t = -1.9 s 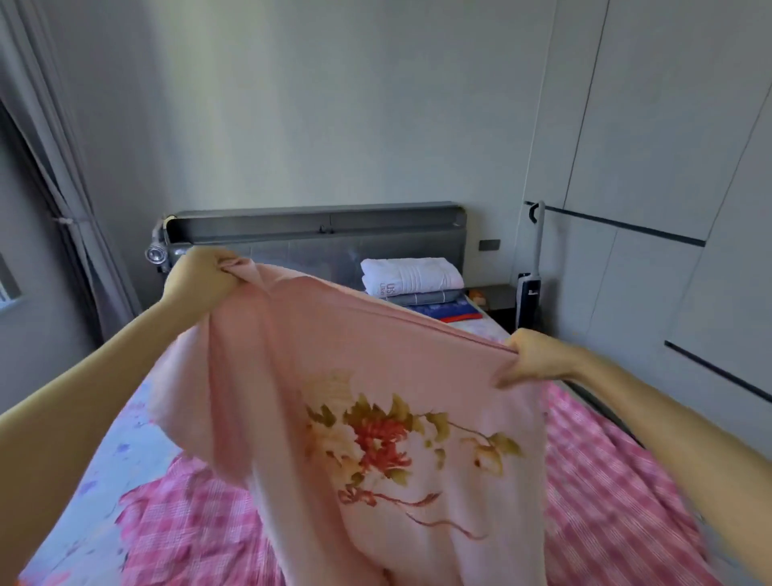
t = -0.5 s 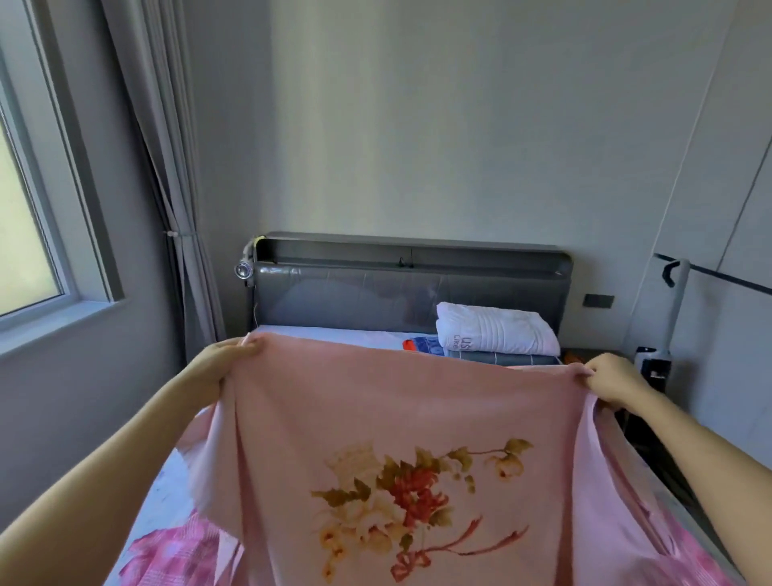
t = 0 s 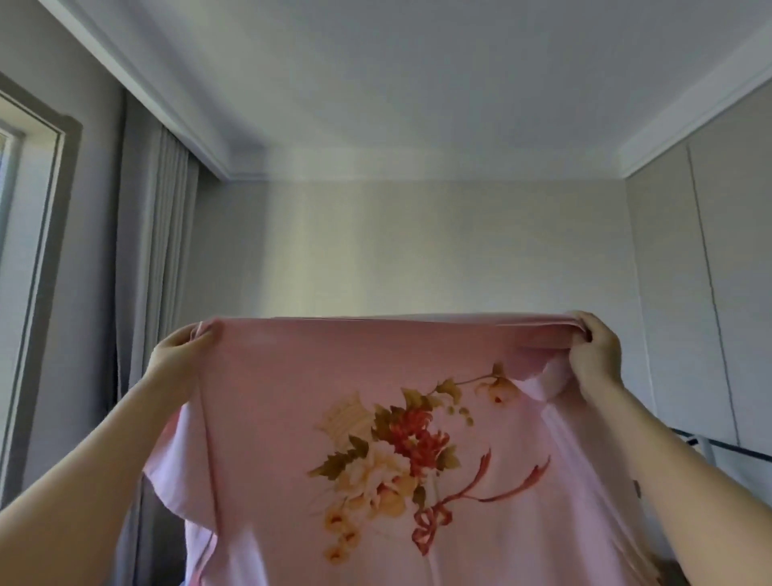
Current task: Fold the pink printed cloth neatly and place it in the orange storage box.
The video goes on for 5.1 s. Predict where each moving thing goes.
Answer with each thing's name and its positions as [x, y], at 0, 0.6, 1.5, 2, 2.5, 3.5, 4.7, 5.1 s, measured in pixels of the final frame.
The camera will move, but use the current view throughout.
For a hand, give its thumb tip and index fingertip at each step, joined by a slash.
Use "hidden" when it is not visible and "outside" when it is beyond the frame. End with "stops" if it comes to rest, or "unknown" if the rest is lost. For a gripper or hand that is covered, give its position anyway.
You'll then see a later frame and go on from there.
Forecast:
pink floral printed cloth: [404, 465] outside hidden hidden outside outside outside outside
left hand: [221, 325]/[220, 332] [129, 486]/[105, 530] unknown
right hand: [580, 341]/[562, 320] [736, 531]/[691, 506] unknown

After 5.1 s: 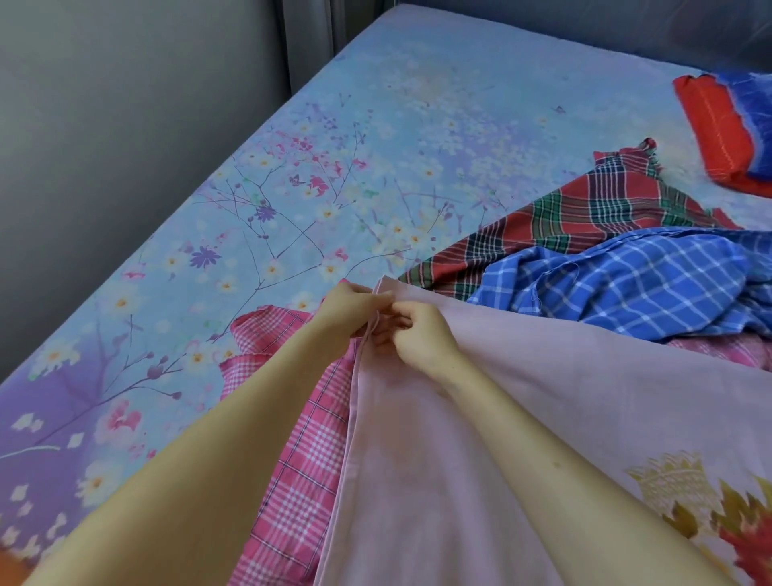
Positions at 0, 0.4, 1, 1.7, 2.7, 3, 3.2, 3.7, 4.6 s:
pink floral printed cloth: [591, 453] [563, 500] outside outside outside outside outside outside hidden
left hand: [395, 298]/[380, 313] [446, 337]/[453, 351] outside outside unknown
right hand: [401, 331]/[372, 324] [465, 335]/[474, 344] unknown

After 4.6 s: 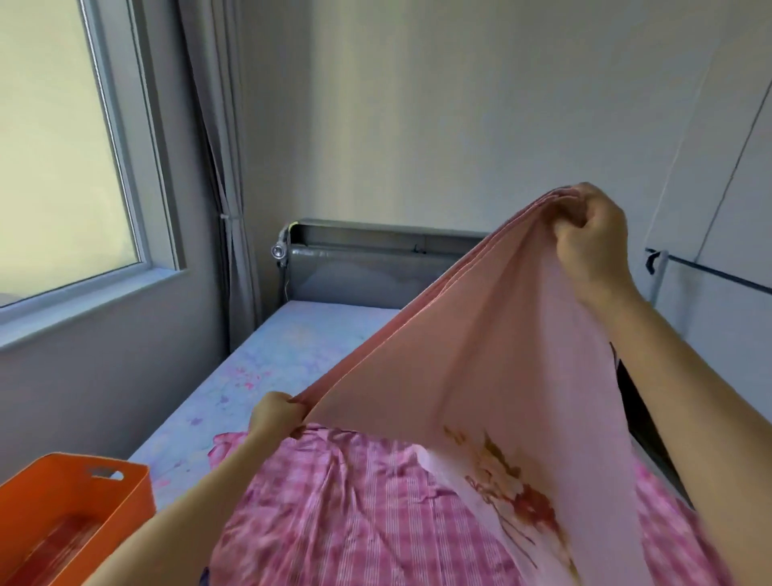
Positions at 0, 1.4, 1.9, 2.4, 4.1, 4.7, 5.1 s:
pink floral printed cloth: [525, 387] [396, 222] [401, 261] [404, 242] outside outside outside
left hand: [304, 409]/[304, 423] [266, 76]/[267, 65] [310, 171]/[318, 171] [300, 142]/[306, 133] outside [291, 561]/[294, 562] [342, 517]/[348, 515]
right hand: [552, 217]/[542, 206] [606, 76]/[600, 100] [517, 188]/[513, 179] [540, 145]/[529, 148] outside outside [484, 532]/[488, 549]

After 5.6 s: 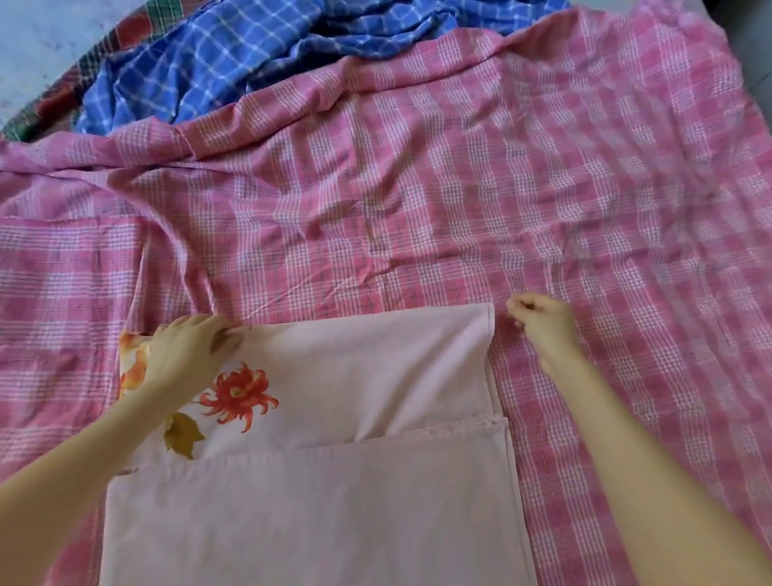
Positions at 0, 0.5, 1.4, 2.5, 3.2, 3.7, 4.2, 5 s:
pink floral printed cloth: [326, 465] [321, 474] [323, 474] [320, 486] [320, 489] [322, 488] [314, 488] [326, 492]
left hand: [235, 329]/[226, 335] [188, 347]/[168, 356] [228, 331]/[225, 339] [221, 322]/[215, 338] [210, 328]/[217, 337] [203, 337]/[214, 340] [202, 342]/[213, 342] [165, 404]/[164, 376]
right hand: [507, 304]/[502, 301] [468, 346]/[475, 343] [444, 308]/[428, 310] [440, 417]/[469, 447] [443, 414]/[458, 426] [479, 427]/[508, 438] [504, 458]/[516, 469] [478, 413]/[512, 443]

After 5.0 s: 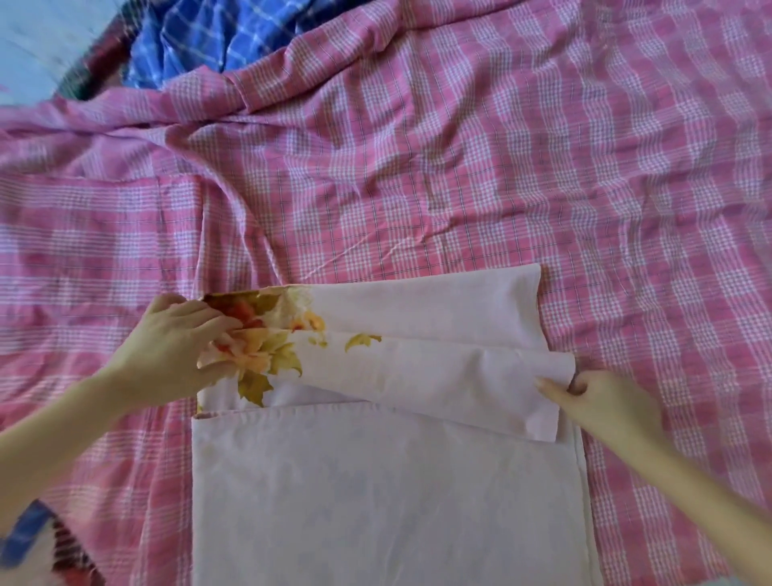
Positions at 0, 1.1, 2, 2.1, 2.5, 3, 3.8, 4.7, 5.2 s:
pink floral printed cloth: [386, 447] [381, 433] [386, 484] [385, 463] [388, 475] [392, 452] [387, 378] [367, 364] [332, 368]
left hand: [238, 360]/[233, 335] [206, 284]/[209, 296] [189, 334]/[182, 332] [203, 310]/[192, 300] [204, 373]/[177, 379] outside [183, 338]/[189, 335] [441, 326]/[425, 285] [364, 388]/[374, 378]
right hand: [542, 379]/[579, 410] [526, 269]/[532, 265] [565, 302]/[601, 323] [534, 282]/[558, 296] [536, 340]/[579, 330] outside [561, 300]/[565, 295] [526, 379]/[545, 379] [404, 429]/[400, 332]

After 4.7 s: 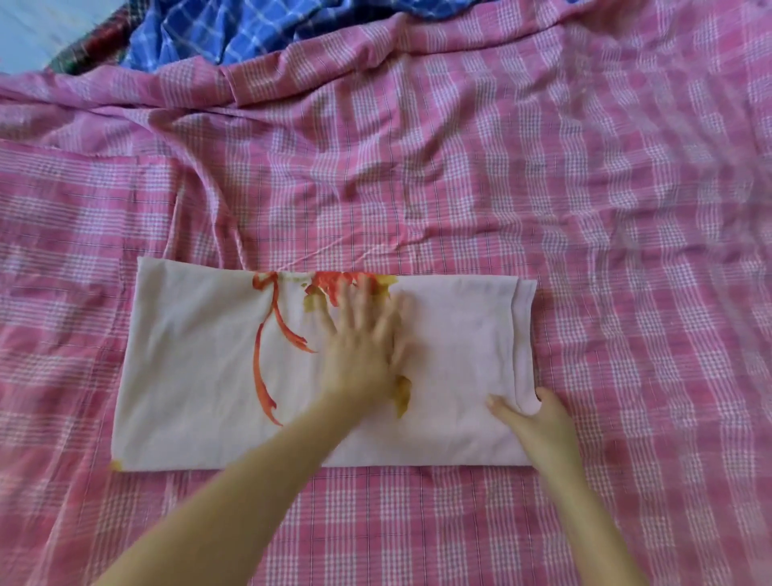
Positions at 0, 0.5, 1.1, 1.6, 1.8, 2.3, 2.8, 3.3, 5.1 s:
pink floral printed cloth: [328, 369] [286, 364] [275, 370] [210, 374] [170, 365] [169, 369] [99, 544] hidden outside
left hand: [406, 333]/[394, 292] [317, 388]/[330, 380] [288, 314]/[266, 277] [218, 399]/[236, 404] [46, 422]/[96, 419] [97, 462]/[87, 478] outside unknown
right hand: [487, 396]/[508, 399] [349, 429]/[355, 325] [381, 378]/[402, 361] [176, 389]/[258, 328] [75, 409]/[138, 342] [153, 410]/[233, 394] outside unknown

